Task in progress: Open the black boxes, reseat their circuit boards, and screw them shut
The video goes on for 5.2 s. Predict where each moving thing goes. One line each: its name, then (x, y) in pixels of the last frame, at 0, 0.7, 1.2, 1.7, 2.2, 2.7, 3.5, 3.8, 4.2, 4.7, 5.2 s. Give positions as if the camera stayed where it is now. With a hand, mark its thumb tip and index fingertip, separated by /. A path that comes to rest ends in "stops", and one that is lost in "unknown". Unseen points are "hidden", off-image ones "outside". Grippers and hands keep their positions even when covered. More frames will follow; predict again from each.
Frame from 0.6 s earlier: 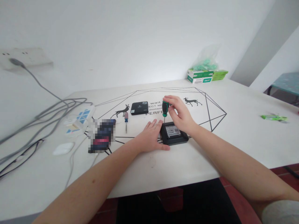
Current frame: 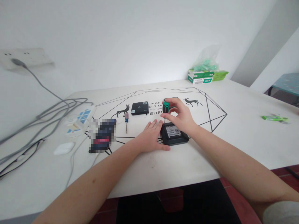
right hand: (161, 115)/(164, 102) (171, 108)/(162, 99) (161, 107)/(166, 100) (171, 106)/(166, 101) (171, 105)/(163, 100) (162, 110)/(165, 100) (168, 108)/(164, 100) (161, 110)/(164, 101) (168, 109)/(164, 98) (164, 109)/(165, 97) (166, 107)/(170, 95)

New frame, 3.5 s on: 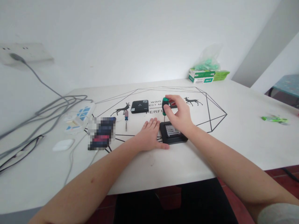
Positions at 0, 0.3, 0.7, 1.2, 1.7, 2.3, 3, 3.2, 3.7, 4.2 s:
green-handled screwdriver: (165, 108) (166, 108) (166, 108) (166, 106) (169, 105) (167, 107) (169, 106) (170, 105) (172, 104) (174, 104)
right hand: (168, 106)/(164, 99) (161, 109)/(165, 100) (168, 108)/(165, 97) (164, 108)/(166, 95) (167, 106)/(171, 94) (165, 108)/(163, 98) (167, 107)/(171, 94) (168, 106)/(173, 93) (171, 103)/(178, 93) (173, 104)/(178, 93)

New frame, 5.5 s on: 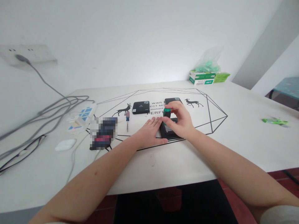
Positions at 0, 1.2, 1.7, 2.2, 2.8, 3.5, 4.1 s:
right hand: (164, 118)/(165, 109) (166, 116)/(171, 109) (173, 111)/(166, 109) (172, 112)/(166, 108) (163, 118)/(170, 109) (166, 116)/(162, 104) (169, 113)/(167, 100)

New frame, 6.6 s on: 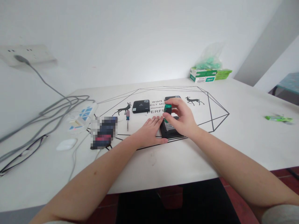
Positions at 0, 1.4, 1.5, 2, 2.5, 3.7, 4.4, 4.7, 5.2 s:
green-handled screwdriver: (167, 114) (169, 114) (168, 114) (167, 115) (167, 114) (182, 100) (187, 108) (191, 112) (191, 112)
small red and blue screwdriver: (128, 117) (128, 117) (128, 117) (128, 117) (128, 117) hidden (130, 108) (137, 109) (141, 111)
black box cover with label: (172, 128) (172, 128) (172, 128) (172, 128) (172, 128) (172, 128) (172, 128) (170, 127) (165, 127)
black box shell: (172, 131) (172, 131) (172, 131) (172, 131) (172, 131) (172, 131) (172, 131) (170, 130) (164, 130)
right hand: (165, 114)/(165, 105) (166, 113)/(167, 103) (166, 114)/(165, 105) (174, 109)/(165, 107) (165, 114)/(166, 104) (180, 98)/(185, 90) (186, 109)/(187, 105) (176, 136)/(165, 117) (168, 141)/(158, 120)

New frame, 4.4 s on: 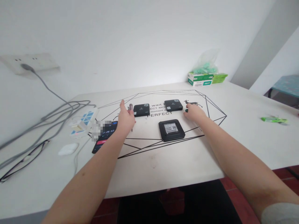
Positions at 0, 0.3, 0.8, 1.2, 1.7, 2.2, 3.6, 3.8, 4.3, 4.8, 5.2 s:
small red and blue screwdriver: (131, 112) (139, 113) (142, 115) (144, 113) (141, 118) (146, 120) (134, 124) stops
black box cover with label: (171, 130) (170, 130) (165, 130) (165, 130) (165, 130) (166, 130) (166, 128) (166, 128) (170, 119) (168, 132) (171, 139)
black box shell: (171, 133) (170, 132) (165, 133) (164, 133) (165, 132) (166, 133) (164, 132) (165, 131) (170, 131) (159, 125) (163, 123)
green circuit board: hidden hidden hidden hidden hidden hidden hidden hidden (170, 131) (159, 125) (163, 123)
left hand: (134, 111)/(127, 102) (141, 108)/(135, 107) (144, 110)/(136, 110) (149, 113)/(141, 108) (144, 115)/(135, 111) (150, 119)/(143, 113) (168, 144)/(165, 123) (168, 143)/(164, 122) (167, 141)/(163, 120) (160, 131)/(159, 121) (161, 130)/(158, 123)
right hand: (186, 112)/(186, 108) (176, 138)/(166, 120) (169, 144)/(159, 123) (169, 144)/(159, 123) (171, 142)/(158, 123) (174, 145)/(159, 124) (166, 139)/(162, 124) (166, 139)/(162, 124) (166, 127)/(164, 111) (174, 126)/(165, 120) (183, 145)/(177, 132)

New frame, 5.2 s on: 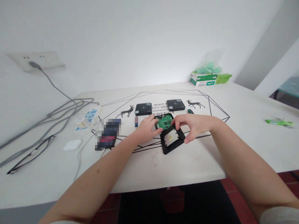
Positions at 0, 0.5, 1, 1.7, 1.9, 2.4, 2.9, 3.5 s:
black box cover with label: (172, 138) (165, 144) stops
green circuit board: (164, 122) (165, 122) (165, 122) (164, 122) (161, 124) (164, 125) (164, 124) (170, 117)
left hand: (162, 129)/(159, 122) (161, 129)/(158, 121) (162, 132)/(158, 120) (159, 130)/(156, 117) (159, 129)/(156, 117) (160, 129)/(156, 121) (155, 122)/(158, 118) (157, 120)/(160, 113)
right hand: (184, 144)/(178, 131) (181, 153)/(169, 137) (170, 152)/(174, 141) (166, 145)/(167, 135) (161, 126)/(161, 125) (158, 124)/(157, 124) (158, 124)/(158, 122) (172, 112)/(172, 109)

